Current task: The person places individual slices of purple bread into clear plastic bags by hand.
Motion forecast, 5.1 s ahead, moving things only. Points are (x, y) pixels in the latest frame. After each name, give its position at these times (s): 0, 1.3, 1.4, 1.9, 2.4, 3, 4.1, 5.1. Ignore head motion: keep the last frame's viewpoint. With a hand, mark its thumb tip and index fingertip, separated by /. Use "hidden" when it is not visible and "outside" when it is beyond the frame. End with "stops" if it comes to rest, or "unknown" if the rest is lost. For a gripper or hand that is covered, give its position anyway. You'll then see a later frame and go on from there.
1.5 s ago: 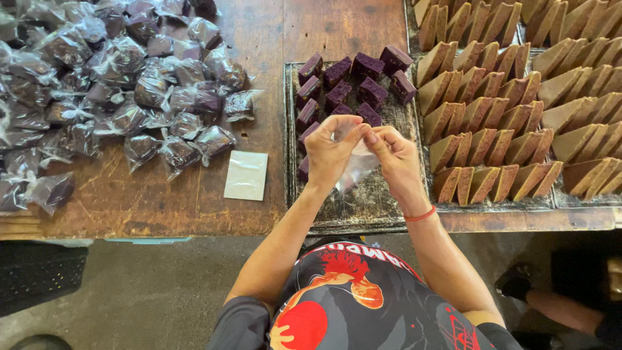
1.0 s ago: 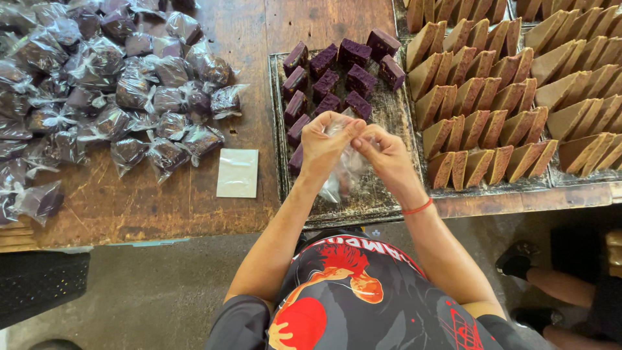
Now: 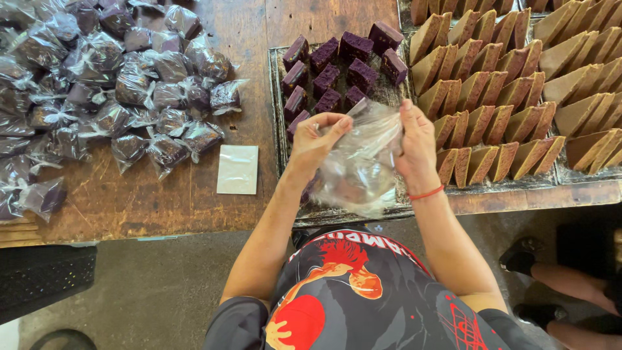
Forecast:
clear plastic bag: (358, 160) (340, 146) (343, 136) (292, 107) (303, 122) (323, 131) (354, 141) (345, 158)
purple bread slice: (309, 188) (309, 188) (309, 188) (309, 188) (348, 132) hidden (351, 150) (349, 165)
left hand: (347, 123)/(350, 121) (337, 131)/(334, 115) (333, 126)/(332, 112) (264, 86)/(264, 78) (295, 125)/(295, 97) (349, 147)/(357, 109) (328, 131)/(330, 128) (337, 135)/(335, 136)
right hand: (411, 105)/(400, 118) (350, 120)/(347, 123) (349, 122)/(351, 127) (315, 175)/(304, 152) (356, 135)/(352, 119) (351, 135)/(357, 121) (368, 125)/(364, 122) (342, 145)/(339, 136)

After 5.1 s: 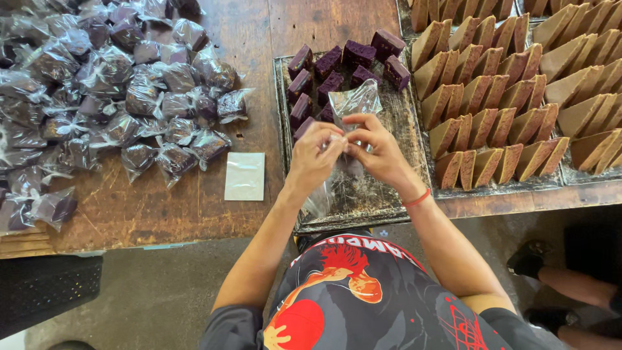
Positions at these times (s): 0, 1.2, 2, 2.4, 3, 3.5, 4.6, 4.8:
clear plastic bag: (348, 160) (212, 93) stops
purple bread slice: (353, 167) (212, 95) stops
clear plastic bag: hidden (343, 158) (370, 146) (374, 144) (305, 175) (290, 176) (324, 145) (338, 152)
purple bread slice: (300, 159) (300, 159) (300, 159) (300, 159) hidden hidden (330, 133) (330, 136)
left hand: (340, 138)/(339, 139) (341, 130)/(323, 104) (303, 133)/(311, 128) (352, 142)/(353, 136) (270, 174)/(275, 175) (268, 166)/(271, 164) (327, 143)/(328, 112) (341, 149)/(347, 116)
right hand: (346, 147)/(343, 139) (372, 125)/(369, 124) (394, 121)/(412, 86) (402, 120)/(419, 87) (341, 141)/(340, 136) (316, 144)/(314, 142) (341, 148)/(338, 128) (342, 143)/(340, 128)

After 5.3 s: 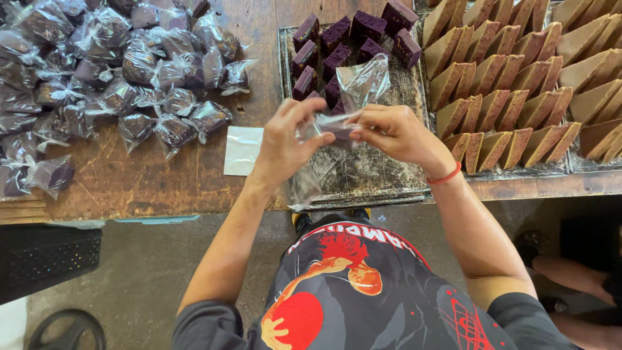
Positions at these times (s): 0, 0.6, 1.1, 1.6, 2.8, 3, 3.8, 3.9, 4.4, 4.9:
clear plastic bag: (330, 129) (329, 113) (345, 171) (338, 156) hidden hidden hidden hidden hidden hidden
purple bread slice: (336, 131) (326, 109) (348, 179) (341, 161) hidden hidden hidden hidden hidden hidden
clear plastic bag: hidden hidden hidden hidden (354, 119) (352, 124) (290, 140) (282, 138) (314, 141) (337, 125)
purple bread slice: (307, 109) (307, 109) (307, 109) (307, 109) (307, 109) (307, 109) (305, 119) (305, 118) (333, 104) (333, 125)
left hand: (326, 133)/(322, 111) (321, 125)/(316, 126) (338, 160)/(335, 158) (341, 142)/(344, 140) (329, 112)/(331, 107) (343, 123)/(345, 117) (277, 152)/(288, 141) (274, 141)/(272, 126) (326, 124)/(328, 93) (340, 129)/(350, 88)
right hand: (356, 132)/(355, 127) (358, 140)/(358, 135) (340, 146)/(334, 142) (346, 153)/(341, 137) (379, 118)/(382, 125) (372, 123)/(376, 127) (316, 115)/(300, 102) (316, 119)/(309, 107) (344, 116)/(353, 92) (340, 120)/(346, 104)

